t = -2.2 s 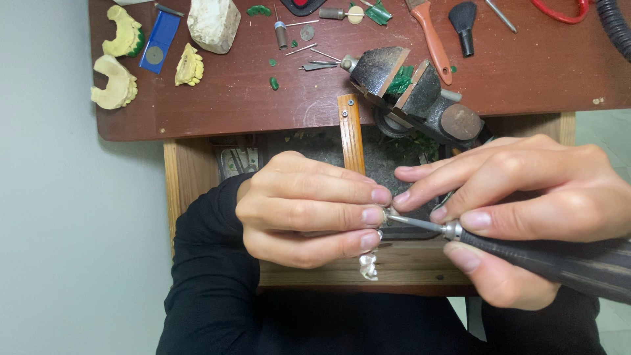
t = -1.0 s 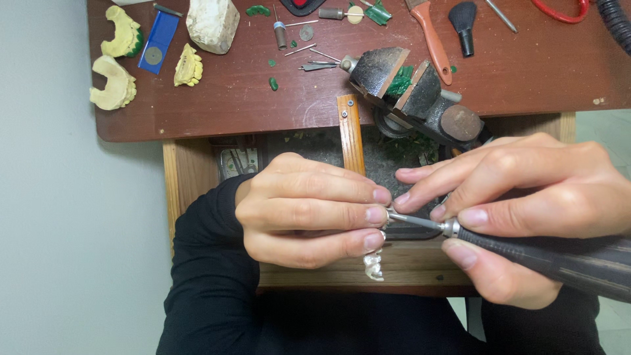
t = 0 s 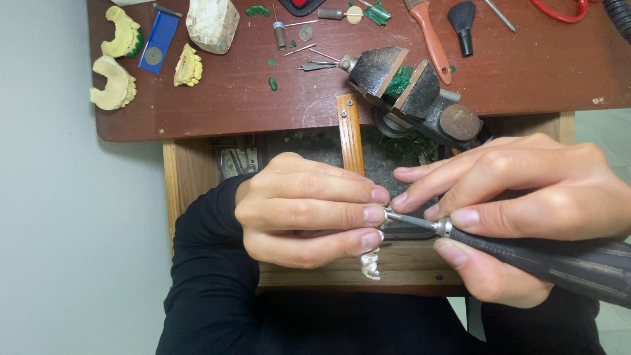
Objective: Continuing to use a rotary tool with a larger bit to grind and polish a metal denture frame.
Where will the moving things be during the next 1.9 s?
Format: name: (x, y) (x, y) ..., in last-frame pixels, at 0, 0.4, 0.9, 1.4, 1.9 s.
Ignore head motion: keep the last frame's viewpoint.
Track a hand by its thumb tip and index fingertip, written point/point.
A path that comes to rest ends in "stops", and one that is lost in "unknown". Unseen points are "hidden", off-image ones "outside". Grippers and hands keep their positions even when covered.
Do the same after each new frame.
black rotary tool handpiece: (530, 256) (533, 257) (546, 252) (536, 250) (550, 262)
silver metal denture frame: (372, 252) (372, 252) (371, 252) (378, 237) (363, 206)
left hand: (367, 235)/(373, 237) (366, 237)/(373, 236) (368, 234)/(372, 237) (369, 243)/(369, 244) (377, 229)/(341, 161)
right hand: (446, 235)/(470, 223) (447, 234)/(468, 225) (465, 232)/(481, 219) (453, 232)/(475, 220) (468, 243)/(480, 230)

